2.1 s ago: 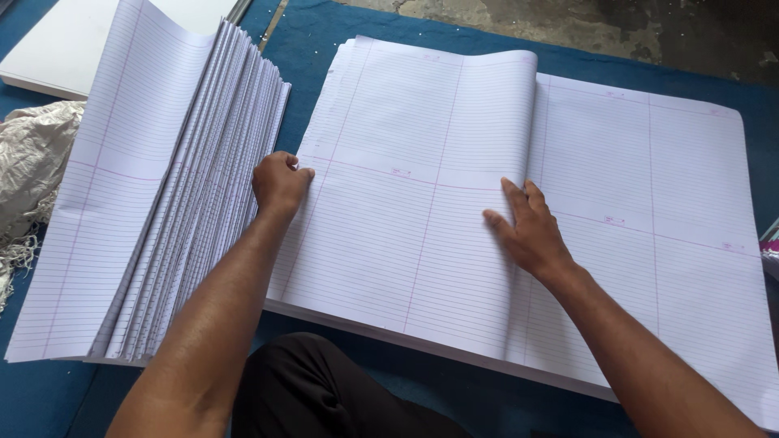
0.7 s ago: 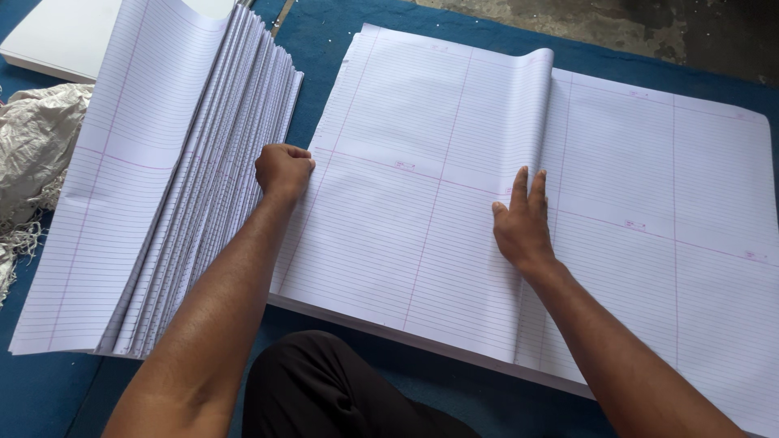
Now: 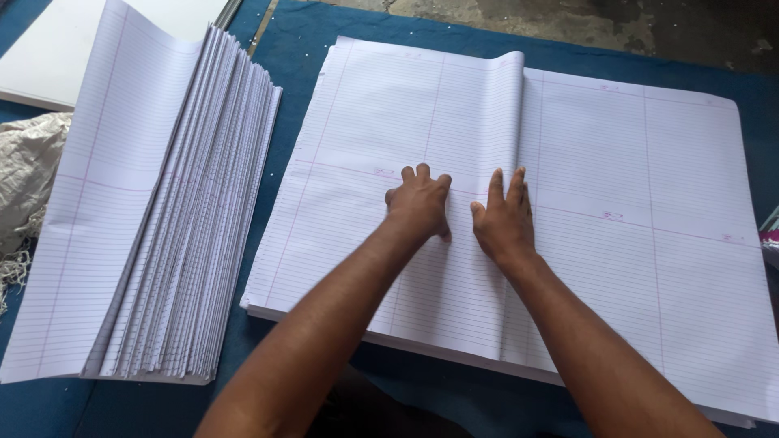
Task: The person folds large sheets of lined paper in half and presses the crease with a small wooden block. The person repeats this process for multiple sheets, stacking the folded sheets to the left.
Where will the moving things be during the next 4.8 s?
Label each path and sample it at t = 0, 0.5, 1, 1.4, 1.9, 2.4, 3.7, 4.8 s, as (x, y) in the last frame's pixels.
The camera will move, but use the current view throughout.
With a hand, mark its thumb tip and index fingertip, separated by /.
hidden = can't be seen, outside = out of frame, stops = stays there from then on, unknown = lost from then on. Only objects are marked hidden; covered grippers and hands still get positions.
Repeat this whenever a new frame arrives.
small dark brown wooden block: hidden (778, 338) (778, 338) (778, 338) outside (689, 258) (533, 195) (540, 84)
left hand: (449, 238)/(443, 186) (447, 242)/(455, 182) (445, 248)/(452, 185) (444, 246)/(454, 182) (444, 247)/(454, 182) (445, 246)/(454, 185) (449, 245)/(458, 184) (448, 241)/(458, 179)
right hand: (472, 203)/(502, 171) (504, 207)/(529, 179) (711, 257)/(718, 245) (750, 322)/(765, 323) (759, 324)/(776, 329) (665, 258)/(663, 248) (532, 203)/(512, 175) (535, 103)/(542, 68)

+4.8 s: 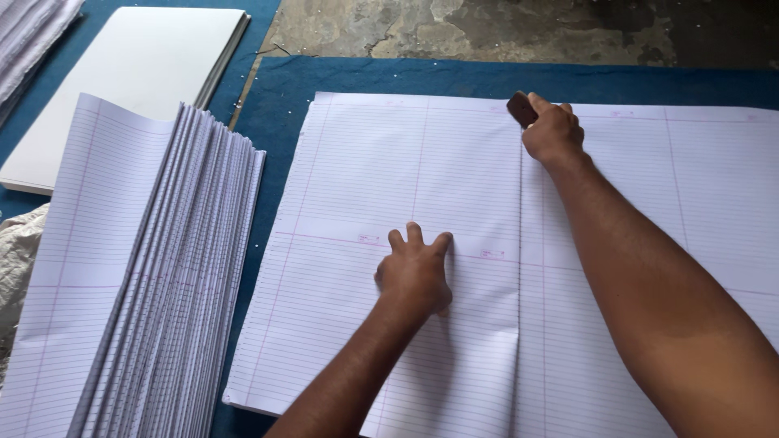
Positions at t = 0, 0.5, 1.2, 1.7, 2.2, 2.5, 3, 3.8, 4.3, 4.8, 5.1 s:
small dark brown wooden block: (531, 119) (528, 122) (521, 200) (518, 277) (514, 360) (520, 403) (524, 429) (662, 297) (673, 307) stops
left hand: (440, 312)/(447, 236) (435, 310)/(447, 236) (441, 313)/(445, 236) (436, 308)/(430, 244) (437, 309)/(427, 245) (437, 308)/(427, 245) (437, 307)/(427, 241) (435, 309)/(425, 246) (434, 311)/(424, 260) (371, 253)/(367, 249) (306, 254)/(287, 237)
right hand: (532, 134)/(536, 94) (528, 131)/(531, 97) (533, 208)/(511, 177) (525, 290)/(500, 257) (526, 374)/(491, 345) (535, 412)/(496, 391) (540, 430)/(501, 419) (655, 304)/(665, 270) (553, 278)/(565, 257) (504, 245)/(508, 260) (523, 240)/(522, 254)

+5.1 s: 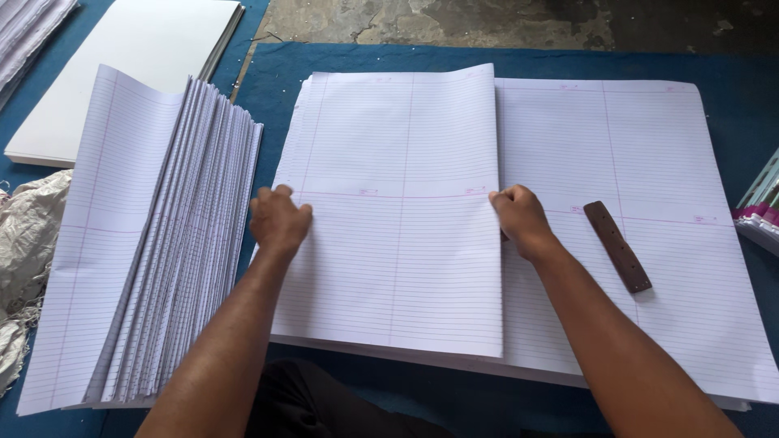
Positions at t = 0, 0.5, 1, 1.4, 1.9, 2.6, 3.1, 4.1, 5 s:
bunch of large lined paper sheets: (392, 203) (453, 208) (449, 206) (435, 203) (416, 199) (411, 197) (410, 197) (409, 199) (416, 197)
left hand: (308, 211)/(290, 197) (347, 214)/(336, 204) (363, 209)/(357, 202) (363, 210)/(357, 204) (366, 205)/(356, 201) (367, 209)/(356, 200) (363, 208)/(357, 198) (363, 205)/(358, 201) (376, 204)/(379, 205)
right hand: (492, 193)/(492, 206) (557, 187)/(558, 201) (506, 190)/(501, 188) (459, 220)/(482, 182) (412, 218)/(437, 180) (416, 208)/(433, 177) (428, 205)/(434, 179) (417, 211)/(432, 183) (514, 190)/(523, 165)

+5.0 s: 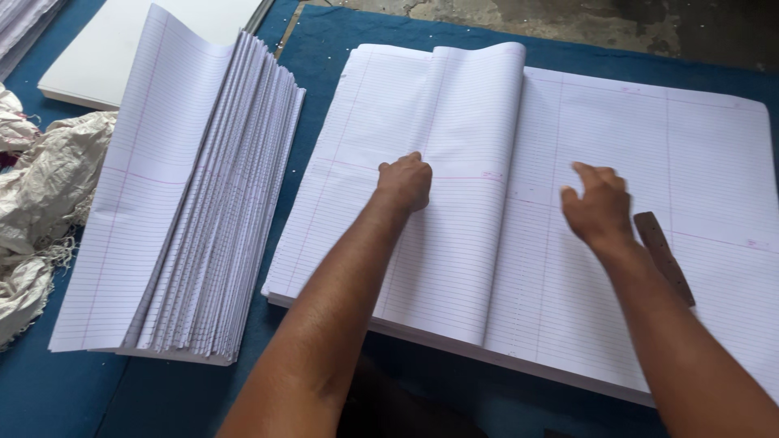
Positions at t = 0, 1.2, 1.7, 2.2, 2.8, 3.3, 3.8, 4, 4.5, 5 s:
small dark brown wooden block: (665, 257) (501, 225) (495, 248) (506, 193) (522, 119) (534, 75) (533, 76) (527, 97) (520, 150) (513, 204)
left hand: (418, 188)/(420, 190) (429, 227)/(456, 160) (446, 239)/(457, 156) (445, 240)/(461, 158) (447, 241)/(463, 159) (447, 238)/(463, 157) (446, 238)/(462, 157) (446, 240)/(462, 157) (445, 242)/(456, 163) (446, 240)/(440, 189)
right hand: (564, 189)/(576, 164) (499, 230)/(486, 204) (497, 257)/(483, 234) (511, 203)/(498, 179) (519, 128)/(518, 104) (528, 84)/(535, 61) (530, 88)/(537, 63) (526, 107)/(527, 79) (518, 162)/(513, 137) (516, 213)/(502, 189)

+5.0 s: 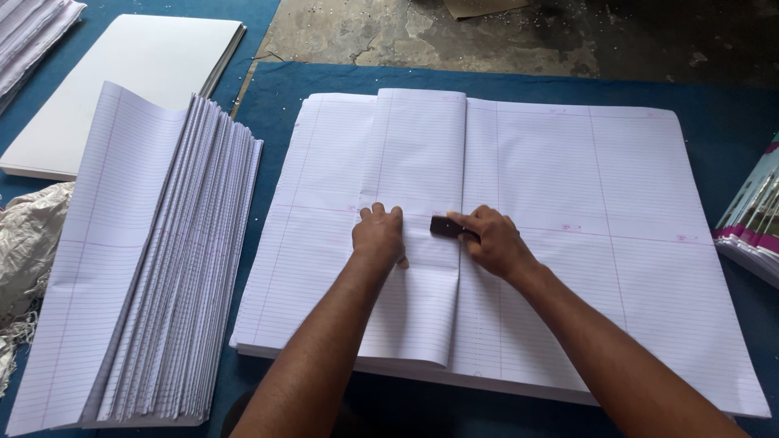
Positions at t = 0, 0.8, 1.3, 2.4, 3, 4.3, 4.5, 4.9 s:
bunch of large lined paper sheets: (411, 223) (410, 221) (408, 220) (406, 220) (406, 217) (398, 214) (422, 210) (496, 180)
small dark brown wooden block: (459, 229) (452, 317) (451, 343) (579, 274) (749, 318) (762, 345) stops
left hand: (405, 267)/(395, 220) (401, 267)/(387, 229) (399, 266)/(386, 229) (399, 264)/(383, 228) (399, 262)/(383, 224) (436, 224)/(431, 217) (447, 209)/(443, 204) (494, 158)/(493, 157)
right hand: (464, 236)/(449, 215) (461, 323)/(436, 302) (460, 348)/(438, 329) (582, 279)/(570, 260) (743, 306)/(749, 299) (631, 254)/(640, 252) (591, 253)/(601, 240) (554, 241)/(542, 249)

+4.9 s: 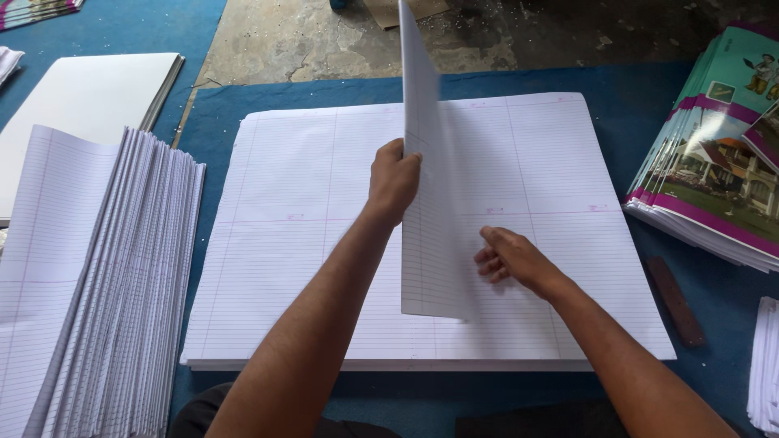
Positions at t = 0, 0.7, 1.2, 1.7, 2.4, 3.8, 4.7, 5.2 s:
bunch of large lined paper sheets: (424, 176) (426, 213) (416, 219) (320, 209) (48, 244) (50, 290) (31, 292) (31, 292)
left hand: (417, 157)/(420, 155) (398, 245)/(382, 235) (382, 244)/(365, 217) (285, 230)/(268, 197) (17, 280)/outside (39, 328)/outside (302, 290)/(305, 271) (394, 290)/(388, 258)
right hand: (486, 229)/(483, 237) (465, 252)/(468, 248) (444, 264)/(453, 242) (350, 256)/(362, 236) (82, 310)/(121, 254) (52, 342)/(109, 282) (333, 308)/(335, 283) (428, 300)/(435, 264)

